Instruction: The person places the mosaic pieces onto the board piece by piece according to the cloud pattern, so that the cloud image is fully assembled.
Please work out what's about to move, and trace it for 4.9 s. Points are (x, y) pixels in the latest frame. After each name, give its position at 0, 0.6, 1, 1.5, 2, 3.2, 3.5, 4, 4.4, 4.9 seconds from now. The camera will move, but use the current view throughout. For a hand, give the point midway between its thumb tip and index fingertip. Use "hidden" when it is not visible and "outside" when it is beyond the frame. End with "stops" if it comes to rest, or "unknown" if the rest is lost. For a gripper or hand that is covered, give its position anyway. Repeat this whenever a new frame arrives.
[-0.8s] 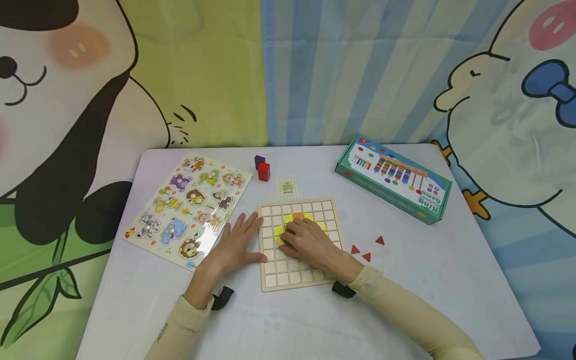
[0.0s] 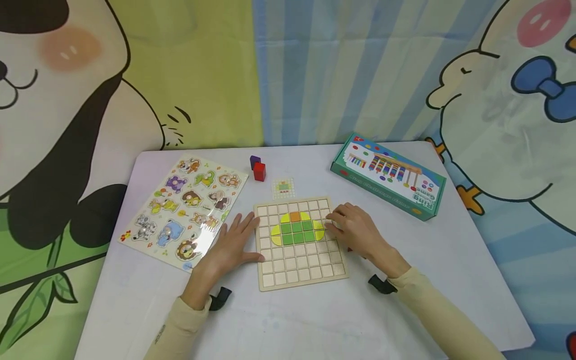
red triangle mosaic piece: (376, 238) (376, 237) (376, 237) (376, 236) (345, 231) (288, 253) stops
right hand: (325, 225) (368, 237) (376, 241) (373, 240) (343, 237) (285, 257) (285, 257) (314, 241) (349, 242) (350, 250)

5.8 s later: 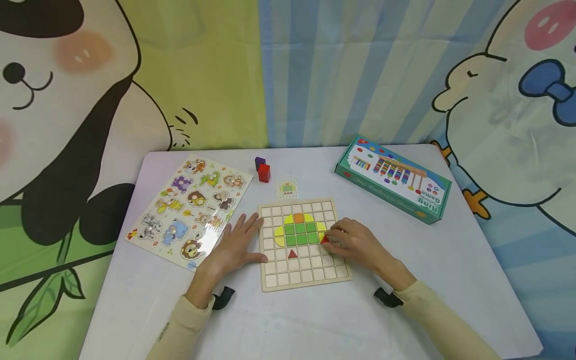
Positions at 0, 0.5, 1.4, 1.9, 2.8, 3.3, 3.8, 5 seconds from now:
red triangle mosaic piece: (325, 240) (303, 250) stops
right hand: (325, 245) (301, 254) (310, 252) (353, 249) (369, 259) (369, 258) (362, 254) unknown

